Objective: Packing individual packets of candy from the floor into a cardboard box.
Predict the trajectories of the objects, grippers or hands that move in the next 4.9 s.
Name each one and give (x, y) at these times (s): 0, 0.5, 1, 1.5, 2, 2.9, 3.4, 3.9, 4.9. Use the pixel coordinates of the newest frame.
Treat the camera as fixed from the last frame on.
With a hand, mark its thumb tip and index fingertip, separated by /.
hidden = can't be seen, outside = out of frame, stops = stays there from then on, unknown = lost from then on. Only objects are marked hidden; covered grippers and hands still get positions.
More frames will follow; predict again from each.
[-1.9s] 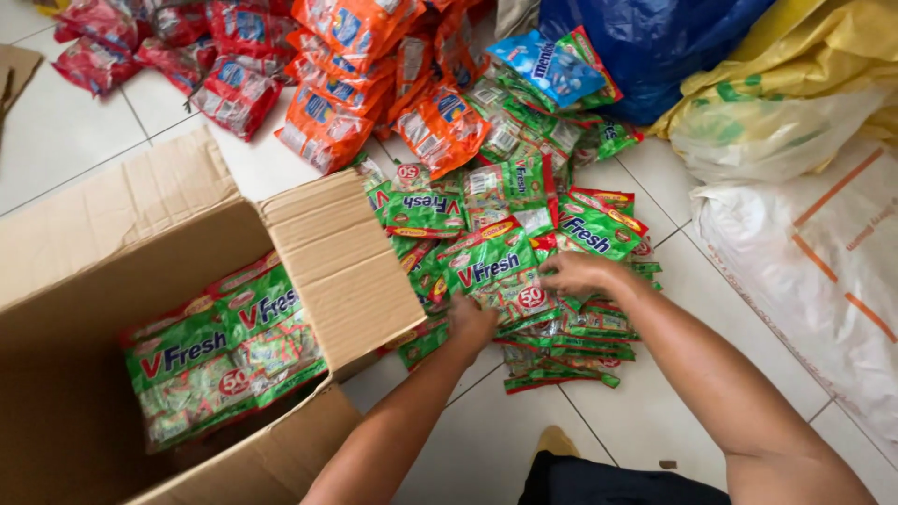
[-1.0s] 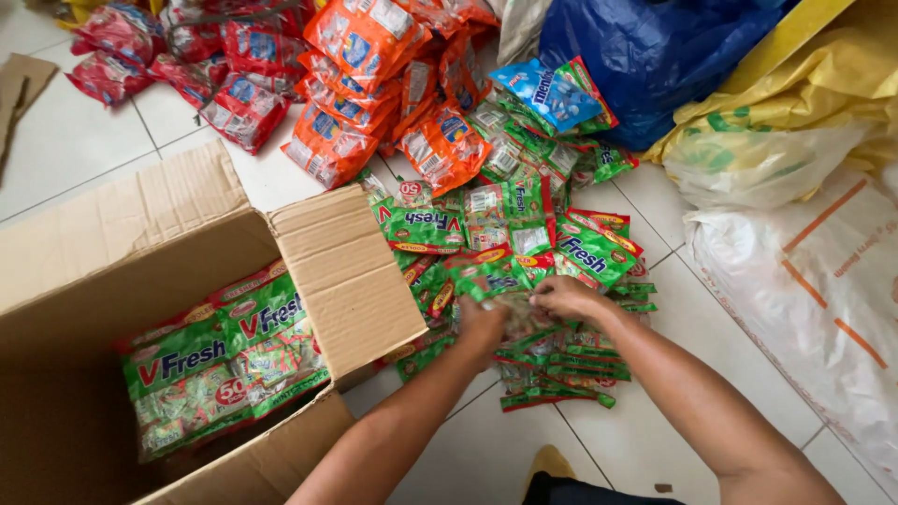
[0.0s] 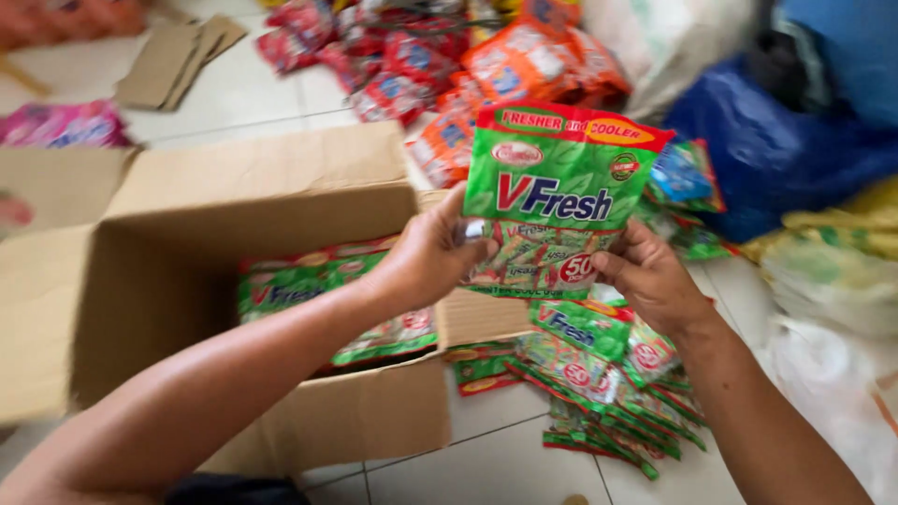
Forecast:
green VFresh candy packet: (553, 201) (398, 221) (326, 277) (329, 300) (324, 311) (322, 315) (319, 316) (289, 316) (289, 316)
left hand: (493, 247)/(497, 187) (307, 273)/(318, 234) (255, 303)/(255, 295) (272, 323)/(265, 318) (271, 331)/(255, 334) (259, 337)/(248, 350) (255, 336)/(243, 346) (329, 271)/(323, 263) (558, 353)/(537, 328)
right hand: (594, 259)/(585, 232) (422, 272)/(409, 239) (332, 299)/(337, 297) (330, 315)/(341, 313) (339, 320)/(352, 315) (335, 322)/(357, 306) (339, 322)/(363, 310) (429, 226)/(440, 223) (600, 372)/(599, 382)

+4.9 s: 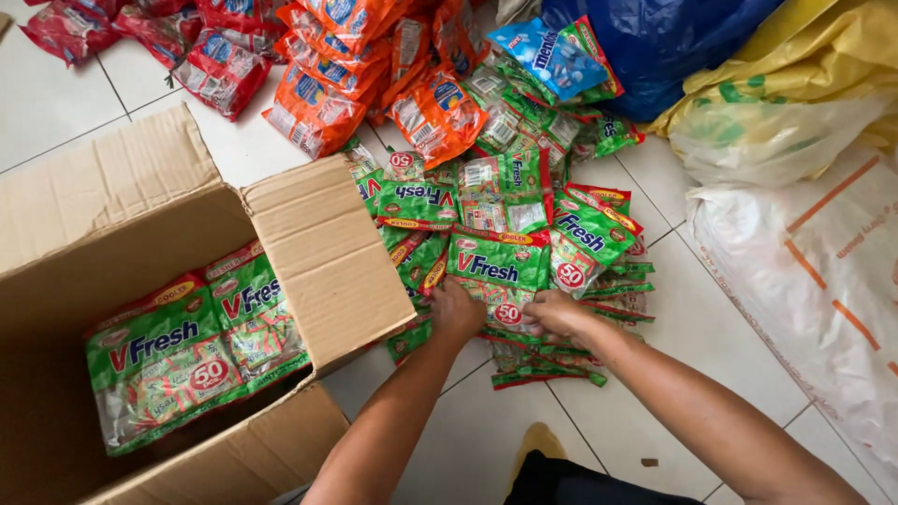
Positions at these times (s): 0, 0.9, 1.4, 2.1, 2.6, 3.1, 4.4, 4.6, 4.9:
green VFresh candy packet: (497, 285) (508, 253) (524, 161) (185, 263) (166, 350) (206, 334) (217, 343) (210, 344) (219, 342)
left hand: (477, 303)/(450, 283) (499, 283)/(500, 279) (489, 182)/(474, 163) (134, 353)/(124, 283) (168, 402)/(166, 399) (212, 378)/(207, 382) (192, 401)/(173, 389) (203, 424)/(193, 429) (208, 418)/(205, 416)
right hand: (522, 308)/(526, 317) (535, 248)/(542, 237) (595, 162)/(600, 146) (244, 293)/(241, 236) (163, 385)/(141, 326) (208, 359)/(221, 356) (265, 376)/(278, 362) (265, 379)/(279, 362) (273, 382)/(286, 365)

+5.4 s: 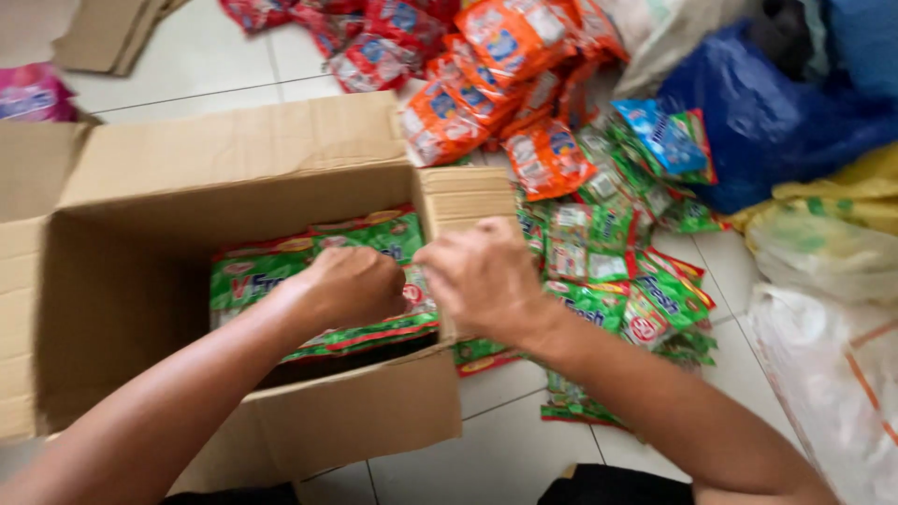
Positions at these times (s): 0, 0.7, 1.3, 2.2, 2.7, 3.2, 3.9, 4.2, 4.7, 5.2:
green VFresh candy packet: (592, 243) (592, 243) (592, 243) (600, 256) (594, 244) (678, 192) (522, 144) (334, 199) (249, 265) (266, 277)
left hand: (400, 310)/(376, 303) (616, 338)/(612, 301) (546, 286)/(547, 264) (585, 261)/(583, 255) (590, 251)/(585, 249) (675, 239)/(670, 195) (420, 227)/(401, 192) (238, 272)/(241, 228) (194, 308)/(198, 306) (197, 304)/(202, 298)
right hand: (425, 277)/(421, 266) (662, 252)/(655, 248) (556, 310)/(554, 321) (568, 279)/(558, 279) (592, 288)/(576, 270) (673, 246)/(674, 212) (560, 229)/(577, 186) (395, 268)/(395, 235) (292, 276)/(297, 264) (316, 280)/(318, 272)

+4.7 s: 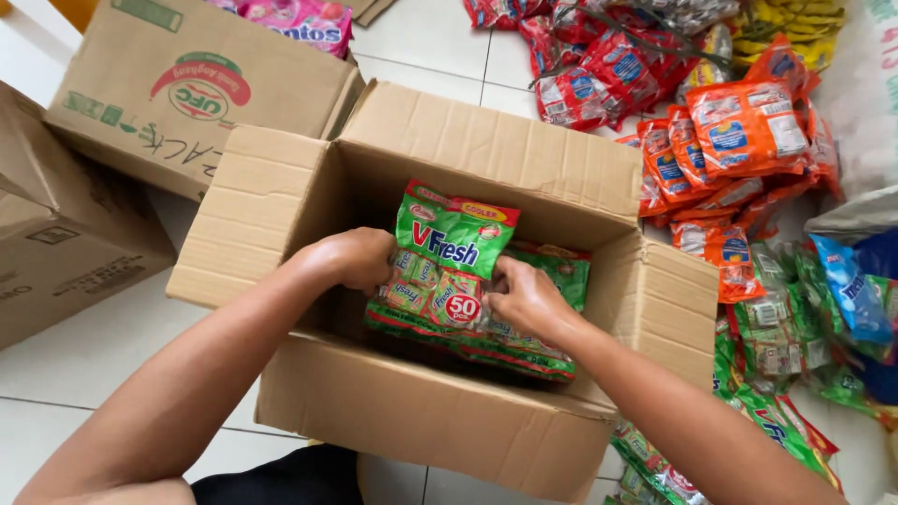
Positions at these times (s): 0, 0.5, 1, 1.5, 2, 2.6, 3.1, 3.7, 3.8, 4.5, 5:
green VFresh candy packet: (442, 262) (435, 272) (433, 279) (430, 281) (412, 270) stops
green VFresh candy packet: (691, 454) (691, 454) (691, 454) (691, 454) (691, 454) (691, 454) (691, 454) (691, 454) (705, 438) (701, 440) (765, 463)
left hand: (385, 279)/(382, 275) (377, 271)/(378, 265) (378, 273)/(372, 264) (382, 315)/(376, 291) (405, 279)/(395, 263) (658, 397)/(661, 378) (727, 479)/(722, 452) (641, 456)/(635, 433) (641, 441)/(632, 409) (641, 436)/(633, 400) (686, 457)/(664, 430)
right hand: (487, 297)/(490, 285) (479, 297)/(480, 289) (475, 306)/(480, 293) (470, 310)/(490, 306) (487, 287)/(500, 287) (798, 348)/(789, 352) (744, 461)/(734, 467) (716, 462)/(721, 470) (716, 467)/(717, 479) (699, 461)/(705, 468) (790, 483)/(785, 473)

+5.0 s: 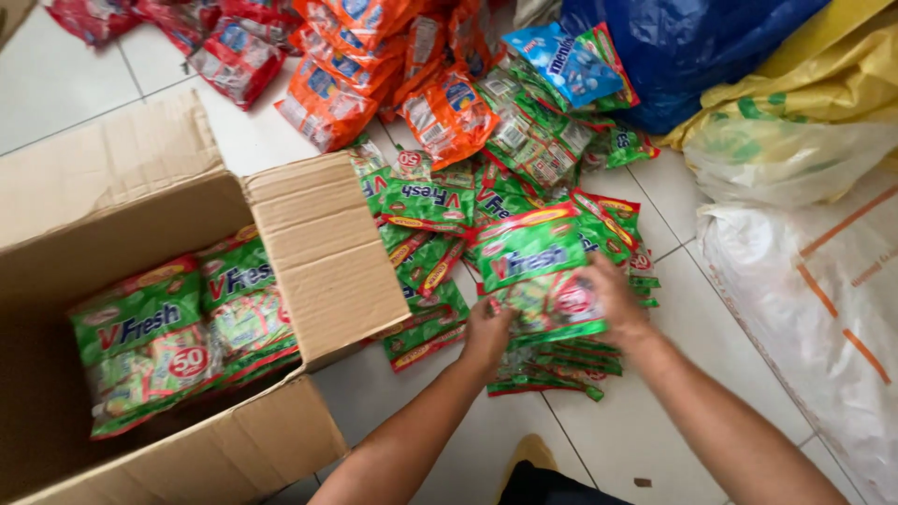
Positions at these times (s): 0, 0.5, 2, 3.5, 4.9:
green VFresh candy packet: (540, 276) (571, 244) (225, 328) (241, 320) (231, 302)
green VFresh candy packet: (600, 236) (600, 236) (600, 236) (600, 236) (552, 252)
left hand: (514, 310)/(496, 298) (539, 300)/(513, 271) (205, 370)/(204, 384) (205, 396)/(205, 396) (503, 233)/(497, 217)
right hand: (582, 271)/(577, 265) (637, 241)/(610, 206) (271, 290)/(278, 295) (284, 389)/(289, 361) (567, 294)/(564, 299)

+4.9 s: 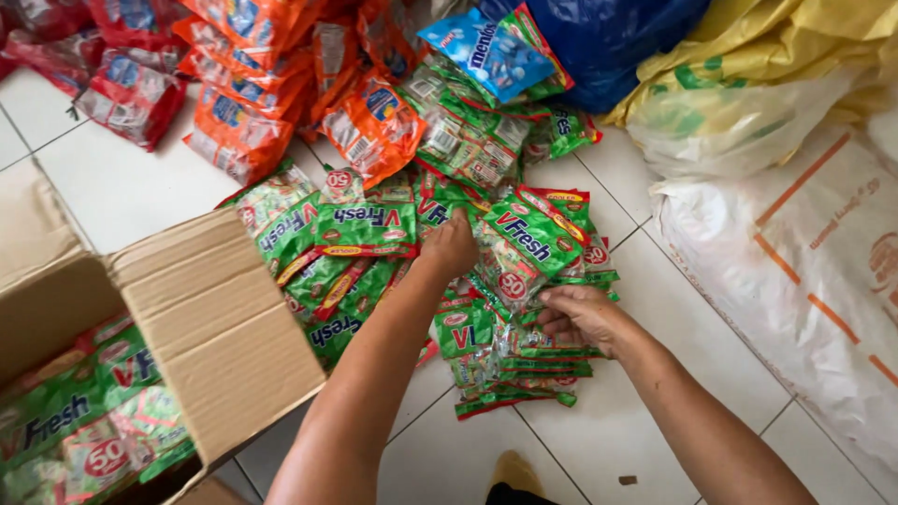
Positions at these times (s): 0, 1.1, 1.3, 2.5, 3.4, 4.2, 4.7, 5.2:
green VFresh candy packet: (525, 250) (528, 247) (527, 250) (201, 263) outside (72, 452) (85, 455) (81, 458)
left hand: (469, 239)/(461, 221) (488, 266)/(474, 251) (485, 266)/(471, 257) (46, 441)/(3, 369) outside outside/(12, 501) outside/(24, 502) outside
right hand: (544, 297)/(542, 302) (539, 285)/(544, 289) (547, 287)/(550, 286) (313, 346)/(288, 300) (3, 491)/(57, 456) (81, 472)/(118, 456) (94, 481)/(127, 454) (98, 471)/(143, 421)

